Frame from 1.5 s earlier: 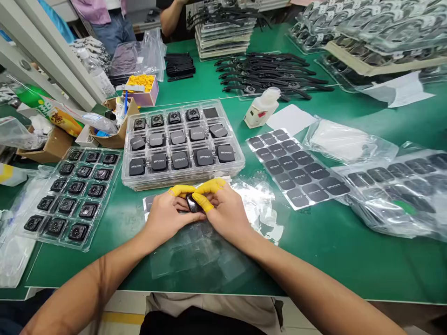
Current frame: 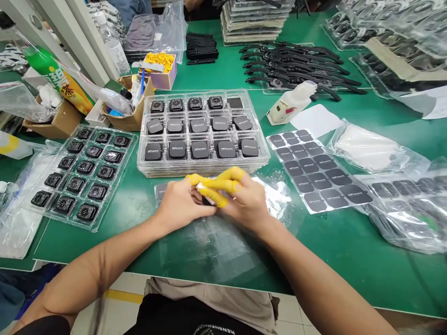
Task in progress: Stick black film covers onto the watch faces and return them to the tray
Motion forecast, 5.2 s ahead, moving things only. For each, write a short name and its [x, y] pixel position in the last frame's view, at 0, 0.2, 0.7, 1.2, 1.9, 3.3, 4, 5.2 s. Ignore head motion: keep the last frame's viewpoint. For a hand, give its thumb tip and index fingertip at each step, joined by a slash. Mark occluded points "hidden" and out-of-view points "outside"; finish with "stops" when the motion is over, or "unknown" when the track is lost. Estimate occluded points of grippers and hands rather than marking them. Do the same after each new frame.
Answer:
black square smartwatch body: [207, 198] [197, 174] [185, 185] [185, 191] [172, 190] [195, 200] [196, 199] [232, 88]
black film cover with logo: [184, 207] [184, 207] [193, 206] [201, 205] [197, 203] [196, 198] [196, 199] [233, 87]
small white wiping cloth: [203, 189] [236, 185] [236, 180] stops
left hand: [214, 207]/[209, 192] [213, 192]/[198, 164] [193, 206]/[193, 186] [192, 215]/[190, 193] [179, 208]/[181, 191] [206, 212]/[192, 200] [203, 214]/[194, 199] [237, 105]/[227, 85]
right hand: [213, 189]/[210, 188] [224, 189]/[225, 185] [189, 201]/[190, 200] [191, 203]/[188, 202] [184, 205]/[181, 195] [198, 193]/[203, 192] [197, 194]/[203, 192] [198, 190]/[210, 206]

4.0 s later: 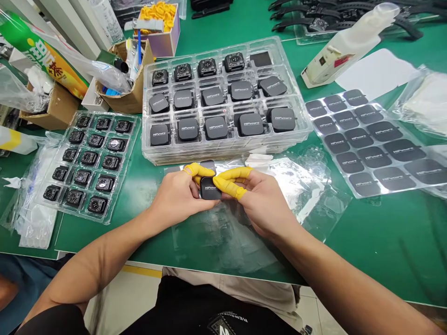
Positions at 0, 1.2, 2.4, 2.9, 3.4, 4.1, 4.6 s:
black square smartwatch body: [210, 188] [253, 37] [261, 56] stops
black square smartwatch body: [234, 62] hidden [221, 173] [215, 183] [215, 180] [214, 178] [184, 152]
black film cover with logo: [211, 188] [256, 35] [261, 55] stops
left hand: [220, 204]/[208, 187] [264, 60]/[249, 32] [224, 180]/[212, 193] [228, 199]/[220, 172] [225, 197]/[219, 172] [222, 194]/[208, 168] [197, 176]/[180, 142]
right hand: [213, 183]/[219, 180] [214, 178]/[228, 196] [225, 178]/[218, 161] [222, 179]/[218, 182] [268, 167]/[267, 161] [236, 166]/[236, 165] [181, 192]/[181, 182]

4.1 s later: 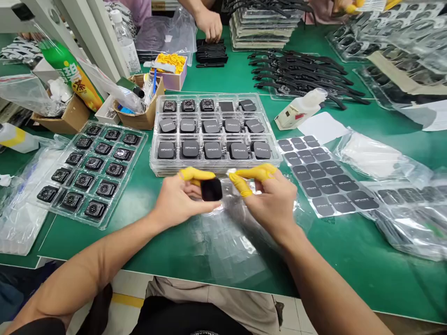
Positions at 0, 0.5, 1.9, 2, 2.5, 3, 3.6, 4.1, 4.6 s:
black square smartwatch body: [211, 190] [187, 167] [213, 201] [212, 201] [212, 200] [212, 201] [231, 117] [227, 103] [227, 103]
black square smartwatch body: [207, 105] [207, 105] [207, 105] [207, 105] [207, 105] [207, 105] [206, 103] [205, 101] [212, 117]
black film cover with logo: [175, 201] [175, 201] [216, 198] [215, 198] [214, 199] [213, 201] [232, 117] [227, 102] [227, 102]
left hand: [218, 204]/[207, 181] [201, 185]/[186, 158] [221, 216]/[207, 201] [222, 216]/[208, 199] [220, 215]/[208, 197] [221, 215]/[212, 192] [243, 137]/[232, 110] [204, 113]/[199, 99] [214, 125]/[210, 124]
right hand: [230, 182]/[230, 181] [179, 202]/[180, 193] [217, 194]/[221, 191] [217, 193]/[221, 192] [217, 192]/[219, 192] [212, 193]/[216, 179] [227, 181]/[221, 179] [221, 185]/[214, 186] [246, 178]/[244, 162]

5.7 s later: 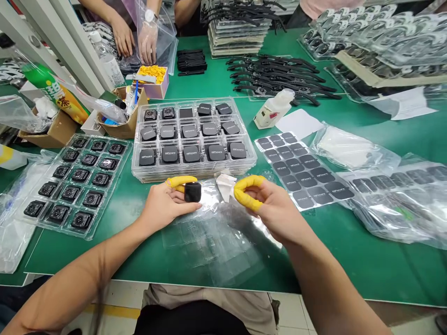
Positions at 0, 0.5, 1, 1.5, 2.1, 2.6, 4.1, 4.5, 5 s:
black square smartwatch body: [192, 192] [196, 196] [195, 194] [196, 195] [172, 167] [183, 189] [184, 184] [183, 188] [184, 198]
small white wiping cloth: [226, 185] [226, 185] [225, 186] [202, 192] [228, 188] hidden [222, 180] hidden hidden
left hand: [203, 207]/[196, 186] [204, 209]/[194, 206] [205, 209]/[197, 188] [201, 211]/[199, 190] [187, 179]/[171, 157] [192, 208]/[189, 184] [195, 203]/[189, 178] [195, 206]/[190, 181] [195, 215]/[193, 191]
right hand: [227, 189]/[232, 191] [197, 192]/[195, 189] [229, 188]/[231, 186] [197, 195]/[192, 193] [215, 185]/[217, 179] [200, 187]/[201, 181] [200, 184]/[198, 193] [199, 186]/[200, 178] [198, 190]/[197, 184]

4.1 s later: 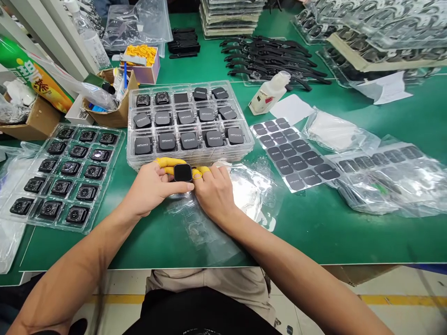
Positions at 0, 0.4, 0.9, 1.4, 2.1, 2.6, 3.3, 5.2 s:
black square smartwatch body: [183, 172] [182, 176] [185, 185] [183, 187] [188, 190] [190, 182] [195, 186] hidden
left hand: [196, 189]/[188, 166] [196, 192]/[189, 169] [197, 201]/[192, 178] [193, 207]/[190, 183] [197, 208]/[193, 186] [195, 194]/[191, 174] [198, 197]/[186, 189] unknown
right hand: [198, 172]/[196, 181] [197, 174]/[198, 167] [196, 178]/[194, 172] [195, 173]/[194, 168] [204, 180]/[195, 185] [200, 182]/[206, 174] [196, 179]/[201, 177] [200, 173]/[204, 183]

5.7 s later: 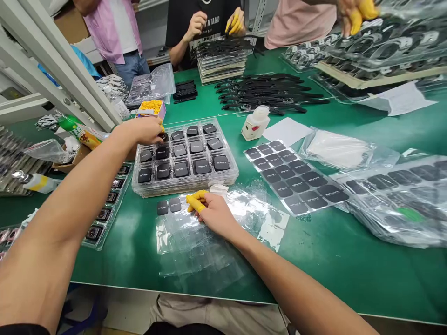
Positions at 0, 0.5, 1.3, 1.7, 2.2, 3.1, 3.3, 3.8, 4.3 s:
black square smartwatch body: [163, 137] [188, 210] [177, 213] [183, 209] [186, 210] [185, 207] [185, 213] [185, 206] hidden
small white wiping cloth: [219, 190] [219, 190] [219, 190] [219, 190] [219, 190] [188, 205] [177, 204] [187, 204] [209, 198]
left hand: [163, 140]/[160, 140] [196, 219]/[195, 205] [185, 223]/[178, 211] [190, 221]/[188, 204] [191, 221]/[189, 205] [191, 220]/[186, 208] [192, 221]/[184, 215] [192, 219]/[187, 206] unknown
right hand: [185, 200]/[189, 208] [194, 209]/[186, 203] unknown

